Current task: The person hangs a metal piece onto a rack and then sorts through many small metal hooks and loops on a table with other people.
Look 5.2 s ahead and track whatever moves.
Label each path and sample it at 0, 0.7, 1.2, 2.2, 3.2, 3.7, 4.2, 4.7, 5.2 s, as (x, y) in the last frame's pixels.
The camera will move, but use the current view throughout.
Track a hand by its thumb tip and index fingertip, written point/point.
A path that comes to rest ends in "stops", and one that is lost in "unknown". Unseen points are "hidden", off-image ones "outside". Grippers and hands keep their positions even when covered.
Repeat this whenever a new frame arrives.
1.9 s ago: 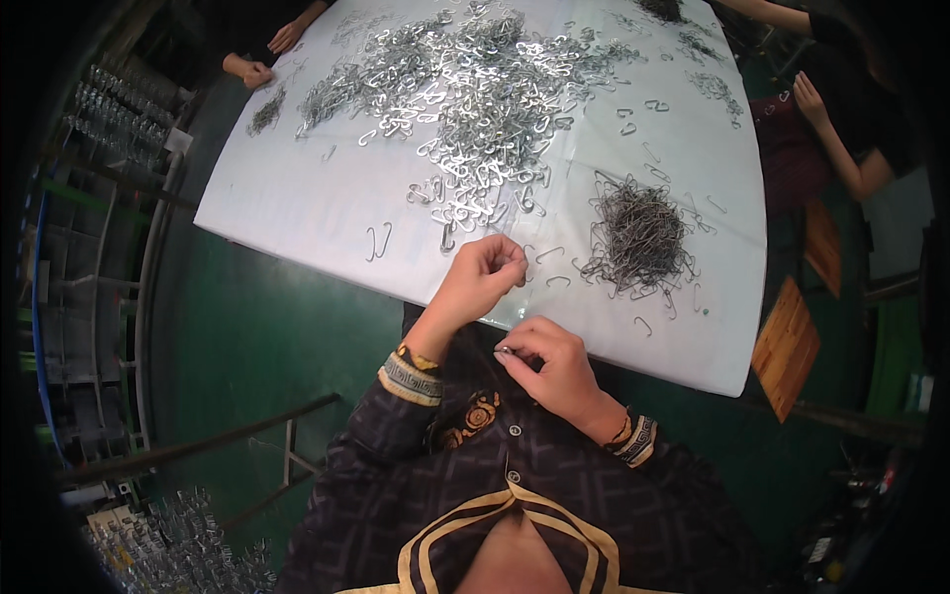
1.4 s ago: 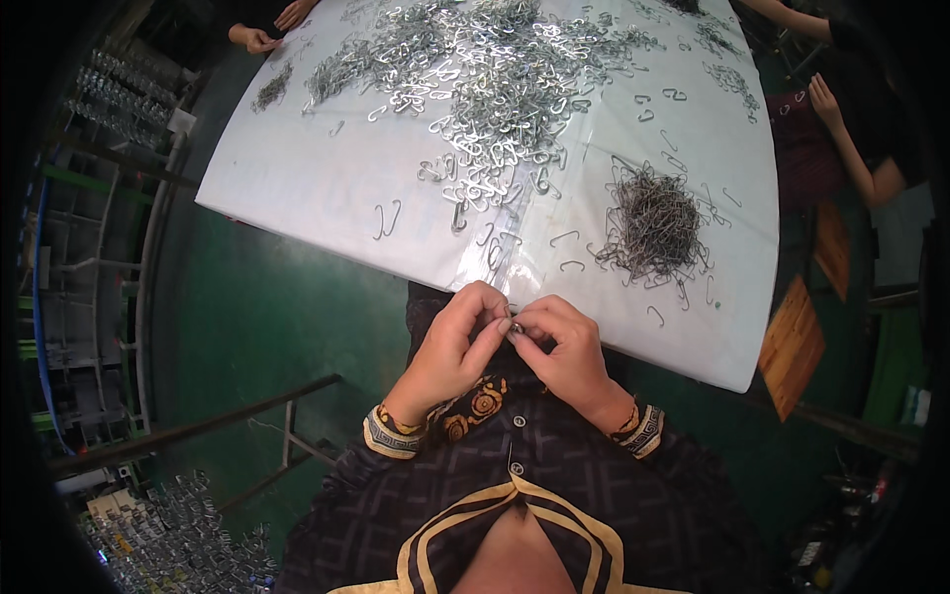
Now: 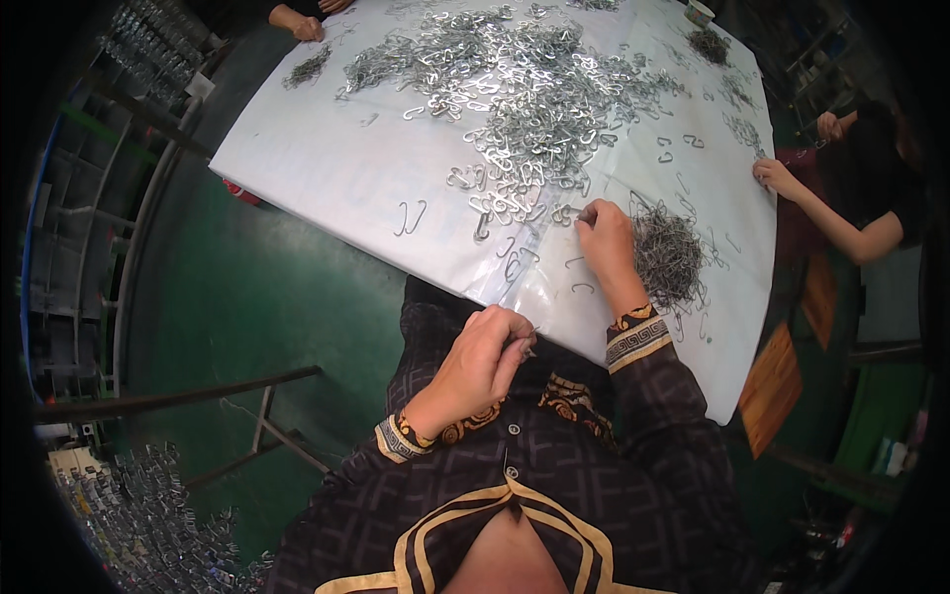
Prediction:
chain of linked metal hooks: (528, 346) (531, 338) (537, 339) (531, 334) (530, 346) (531, 338) (546, 339) (545, 358) (543, 357)
flat silver hook: (582, 217) (564, 269) (544, 335) (531, 332) hidden hidden hidden hidden hidden
flat silver hook: (563, 215) (563, 215) (563, 215) (563, 215) (564, 214) (567, 234) (558, 329) (553, 356) (552, 355)
thin dark wire hook: (574, 261) (574, 261) (574, 261) (540, 298) (533, 312) (530, 319) hidden hidden hidden
left hand: (522, 342)/(524, 336) (522, 334)/(525, 329) (524, 342)/(526, 333) (534, 289)/(533, 289) (516, 342)/(515, 336) (521, 335)/(520, 330) (535, 352)/(534, 341) (591, 279)/(590, 273) (560, 270)/(557, 265)
right hand: (573, 225)/(584, 219) (566, 268)/(567, 262) (541, 340)/(549, 330) (530, 341)/(538, 339) (558, 221)/(571, 206) (564, 234)/(565, 235) (553, 336)/(555, 326) (539, 363)/(546, 354) (538, 362)/(544, 355)

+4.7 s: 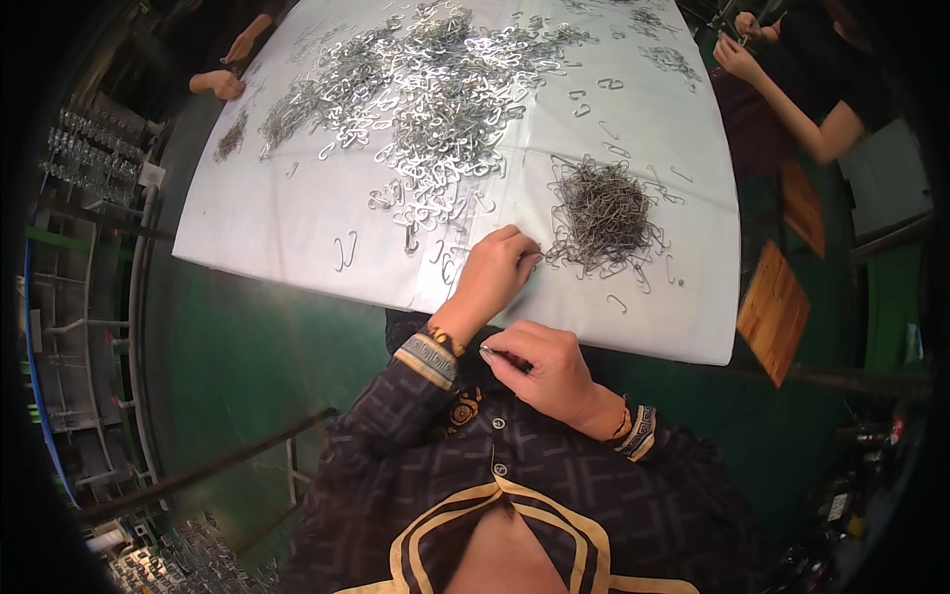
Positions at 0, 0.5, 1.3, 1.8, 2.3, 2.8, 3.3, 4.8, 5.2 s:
chain of linked metal hooks: (491, 352) (491, 351) (489, 353) (484, 343) (483, 329) (468, 340) (464, 335) (489, 327) (473, 328)
flat silver hook: (488, 350) (490, 349) (488, 351) (481, 341) (479, 329) hidden hidden hidden hidden
flat silver hook: (484, 202) (484, 202) (484, 202) (484, 202) (484, 202) (484, 202) (482, 220) (486, 325) (474, 325)
thin dark wire hook: hidden hidden (506, 253) (468, 261) (469, 316) (466, 335) hidden hidden hidden
thin dark wire hook: hidden hidden hidden hidden hidden hidden hidden (470, 258) (460, 315)
left hand: (534, 258)/(532, 252) (502, 257)/(499, 254) (501, 259)/(496, 253) (466, 266)/(459, 263) (467, 330)/(463, 326) (451, 334)/(451, 332) (449, 334)/(449, 330) (464, 264)/(460, 266) (454, 327)/(453, 324)
right hand: (488, 358)/(491, 348) (488, 357)/(491, 349) (488, 358)/(490, 351) (485, 349)/(489, 342) (487, 337)/(490, 329) (501, 265)/(503, 253) (487, 229)/(493, 224) (492, 332)/(495, 326) (484, 333)/(487, 328)

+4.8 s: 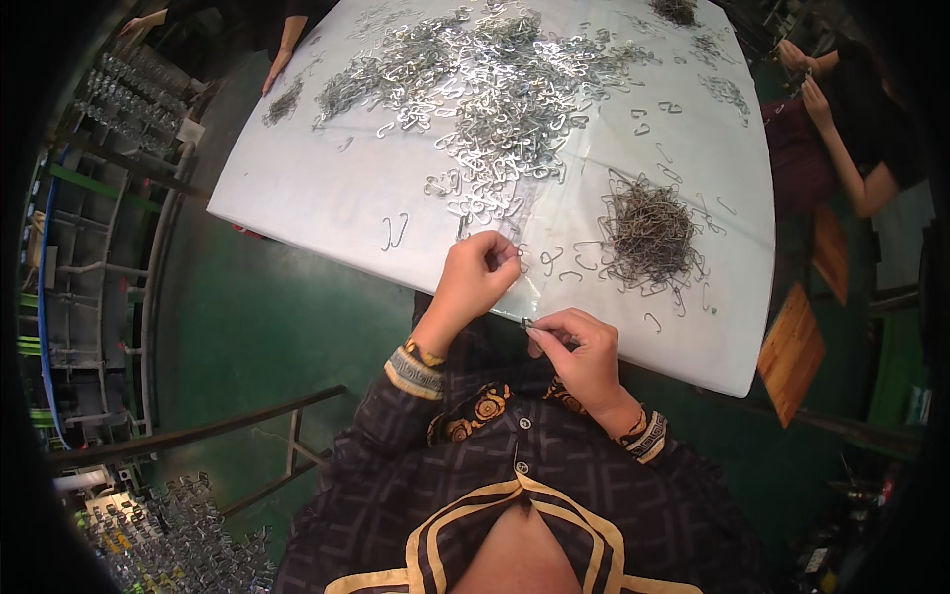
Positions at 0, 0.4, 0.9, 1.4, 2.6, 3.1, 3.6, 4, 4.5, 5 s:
chain of linked metal hooks: (531, 327) (518, 325) (500, 331) (501, 343) (538, 334) (534, 348) (534, 346) (531, 346) (546, 328) (537, 332)
flat silver hook: hidden hidden hidden (535, 212) (539, 330) (532, 346) (533, 344) (530, 344) (547, 327) (540, 331)
thin dark wire hook: (520, 257) (508, 311) (496, 326) hidden hidden hidden hidden hidden hidden hidden
thin dark wire hook: hidden hidden hidden hidden hidden hidden hidden hidden (556, 237) (532, 323)
left hand: (514, 262)/(509, 263) (501, 321)/(500, 319) (484, 326)/(482, 323) (485, 341)/(484, 336) (526, 346)/(528, 332) (536, 278)/(549, 260) (546, 270)/(550, 261) (580, 246)/(575, 247) (559, 248)/(554, 248) (525, 334)/(524, 330)
right hand: (533, 332)/(538, 326) (526, 331)/(530, 327) (534, 280)/(537, 266) (528, 216)/(537, 210) (539, 335)/(541, 327) (535, 352)/(537, 343) (534, 351)/(537, 342) (537, 353)/(534, 340) (543, 333)/(555, 296) (537, 338)/(550, 294)

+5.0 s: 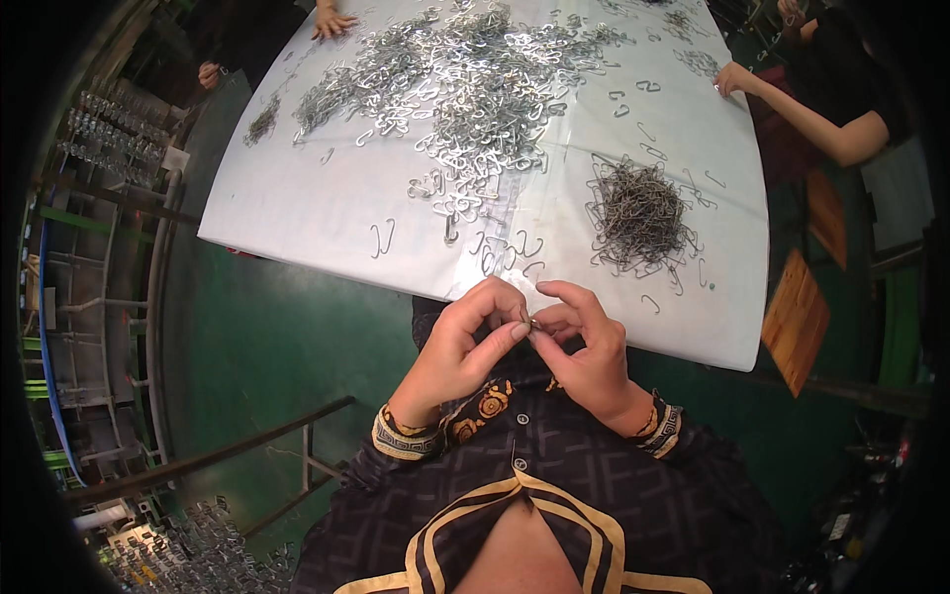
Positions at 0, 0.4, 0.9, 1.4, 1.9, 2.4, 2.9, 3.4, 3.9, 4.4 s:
chain of linked metal hooks: (531, 325) (526, 331) (522, 328) (509, 332) (507, 336) (521, 324) (513, 338) (505, 365) (496, 371) (496, 365)
tangled clump of dark wire hooks: (640, 215) (640, 215) (640, 215) (640, 215) (640, 215) (640, 215) (640, 215) (644, 217) (630, 169) (636, 189)
flat silver hook: hidden hidden hidden hidden (515, 183) (521, 311) (511, 338) hidden hidden hidden
thin dark wire hook: (525, 316) (522, 323) (518, 321) (507, 328) hidden hidden hidden hidden hidden hidden
left hand: (519, 328)/(518, 324) (519, 333)/(517, 329) (510, 330)/(512, 326) (493, 331)/(495, 328) (486, 335)/(489, 332) (504, 324)/(504, 317) (499, 310)/(504, 293) (621, 226)/(649, 190) (616, 181)/(626, 156) (564, 188)/(569, 184)
right hand: (533, 331)/(540, 286) (529, 333)/(531, 291) (524, 334)/(528, 290) (525, 257)/(524, 237) (515, 192)/(512, 186) (529, 306)/(533, 299) (505, 342)/(522, 336) (501, 366)/(513, 352) (495, 373)/(504, 358) (496, 371)/(503, 355)

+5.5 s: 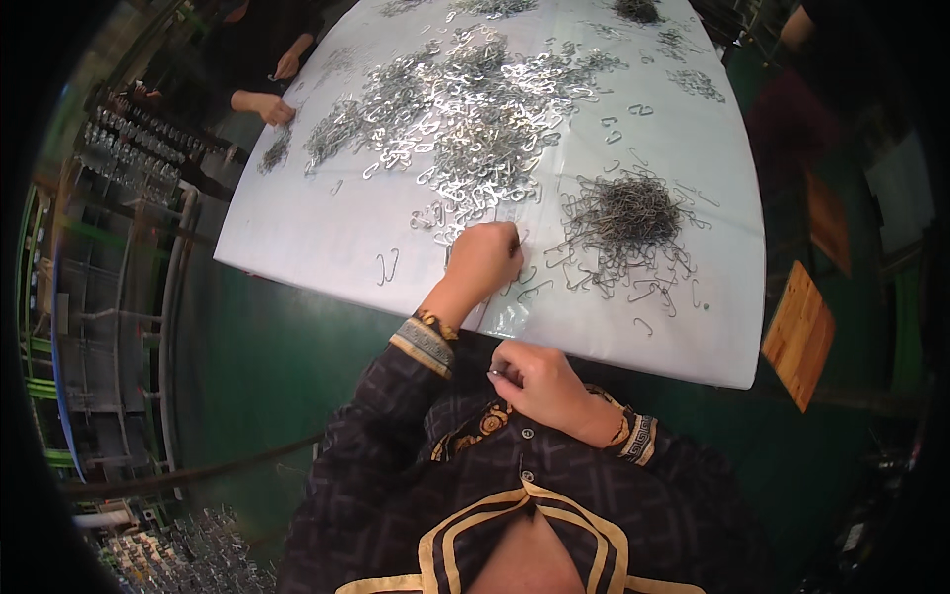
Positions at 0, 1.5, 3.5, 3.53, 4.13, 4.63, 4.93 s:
chain of linked metal hooks: (497, 373) (484, 356) (501, 366) (501, 367) (515, 377) (517, 366) (514, 350)
flat silver hook: (494, 373) (488, 354) hidden hidden hidden hidden hidden
flat silver hook: hidden hidden (502, 364) (502, 366) (515, 375) (517, 365) (517, 348)
thin dark wire hook: (520, 248) (477, 355) hidden hidden hidden hidden hidden
thin dark wire hook: hidden hidden hidden hidden (539, 283) (521, 283) (496, 333)
left hand: (511, 254)/(508, 255) (474, 361)/(470, 354) (492, 375)/(491, 363) (491, 370)/(491, 359) (532, 292)/(529, 293) (516, 286)/(514, 284) (490, 345)/(489, 343)
right hand: (494, 379)/(502, 369) (491, 355)/(494, 345) (491, 367)/(500, 361) (492, 369)/(502, 363) (510, 378)/(521, 372) (509, 368)/(520, 361) (512, 354)/(522, 349)

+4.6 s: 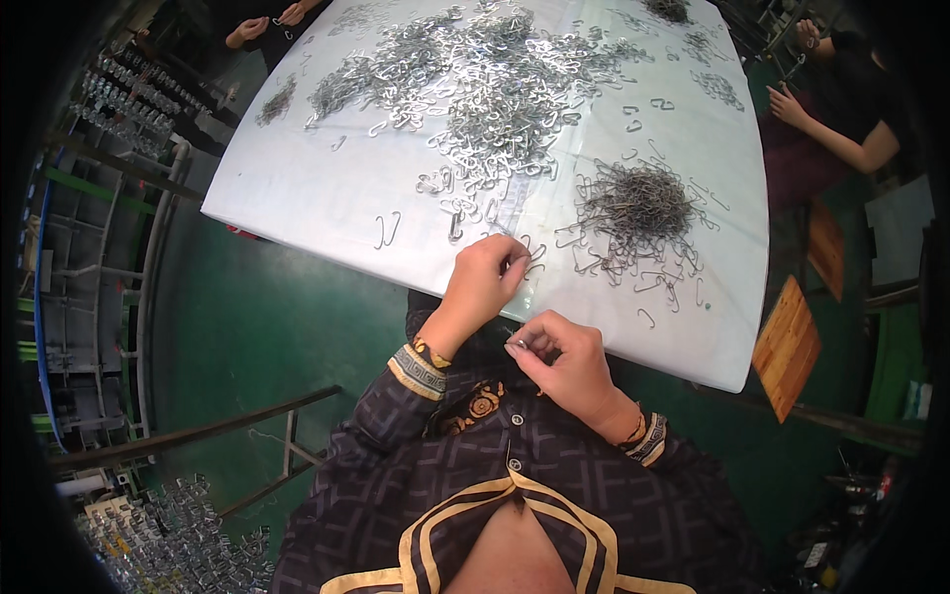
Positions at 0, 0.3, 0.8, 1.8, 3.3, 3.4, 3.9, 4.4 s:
chain of linked metal hooks: (521, 346) (520, 329) (511, 332) (491, 341) (560, 336) (558, 336) (561, 332) (561, 341)
flat silver hook: hidden hidden hidden (519, 181) (571, 319) (571, 318) (578, 319) (572, 333)
thin dark wire hook: (527, 260) (504, 309) (508, 327) (492, 333) hidden hidden hidden hidden
left hand: (522, 263)/(520, 261) (496, 322)/(495, 319) (496, 329)/(496, 324) (483, 342)/(481, 340) (547, 341)/(547, 332) (548, 341)/(548, 332) (547, 338)/(557, 322) (568, 251)/(565, 246)
right hand: (512, 347)/(524, 341) (516, 333)/(527, 328) (506, 340)/(516, 330) (521, 187)/(518, 180) (568, 321)/(572, 320) (567, 320)/(571, 320) (571, 323)/(575, 316) (566, 338)/(569, 324)

